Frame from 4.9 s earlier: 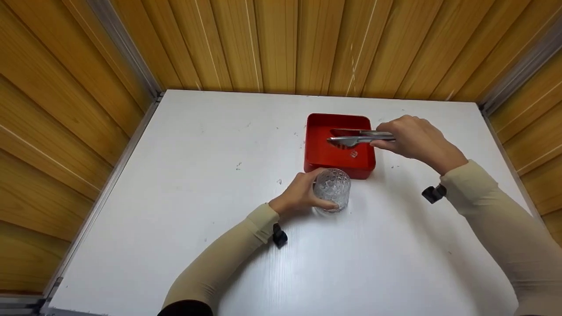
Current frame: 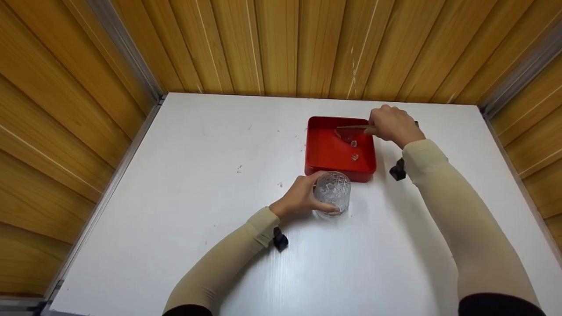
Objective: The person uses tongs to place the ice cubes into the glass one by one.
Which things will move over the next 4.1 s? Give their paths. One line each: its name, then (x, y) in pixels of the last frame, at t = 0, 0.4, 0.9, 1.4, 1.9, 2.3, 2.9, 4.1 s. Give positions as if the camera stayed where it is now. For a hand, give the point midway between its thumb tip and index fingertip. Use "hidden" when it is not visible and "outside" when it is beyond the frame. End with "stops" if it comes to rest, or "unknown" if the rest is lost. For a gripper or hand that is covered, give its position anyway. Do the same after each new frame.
metal tongs: (355, 130) (358, 128) (361, 130) (362, 135) (362, 143) (363, 152) (358, 170) (358, 173)
right hand: (373, 133) (376, 136) (378, 142) (382, 148) (383, 156) (383, 164) (379, 181) (378, 185)

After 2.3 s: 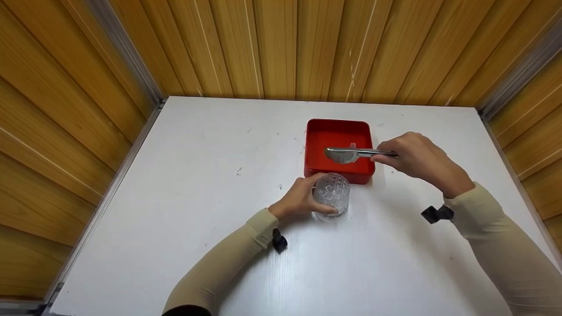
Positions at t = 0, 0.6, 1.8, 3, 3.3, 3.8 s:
metal tongs: (361, 154) (356, 171) (356, 175) (358, 163) (360, 155) (363, 140)
right hand: (381, 165) (377, 182) (377, 187) (378, 174) (380, 166) (383, 152)

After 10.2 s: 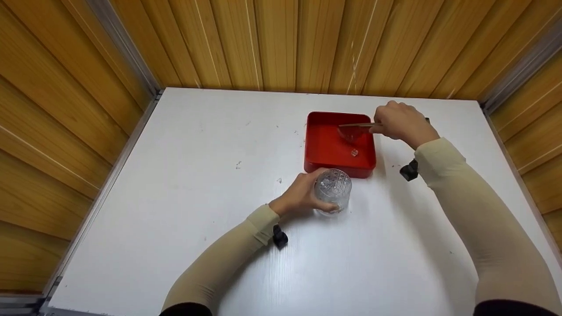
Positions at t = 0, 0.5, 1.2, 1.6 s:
metal tongs: (360, 126) (363, 126) (367, 141) (369, 149)
right hand: (378, 134) (384, 139) (390, 155) (393, 162)

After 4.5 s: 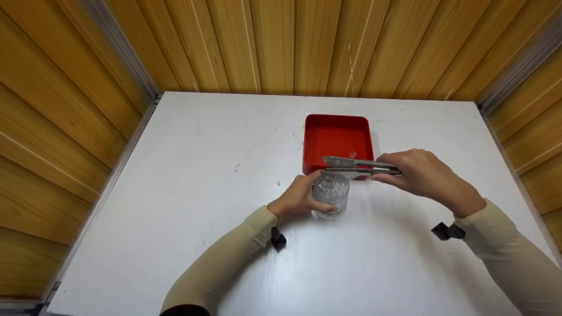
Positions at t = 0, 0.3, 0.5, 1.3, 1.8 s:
metal tongs: (362, 168) (368, 156) (371, 151) (372, 140) (368, 141)
right hand: (380, 180) (385, 169) (390, 162) (394, 152) (388, 151)

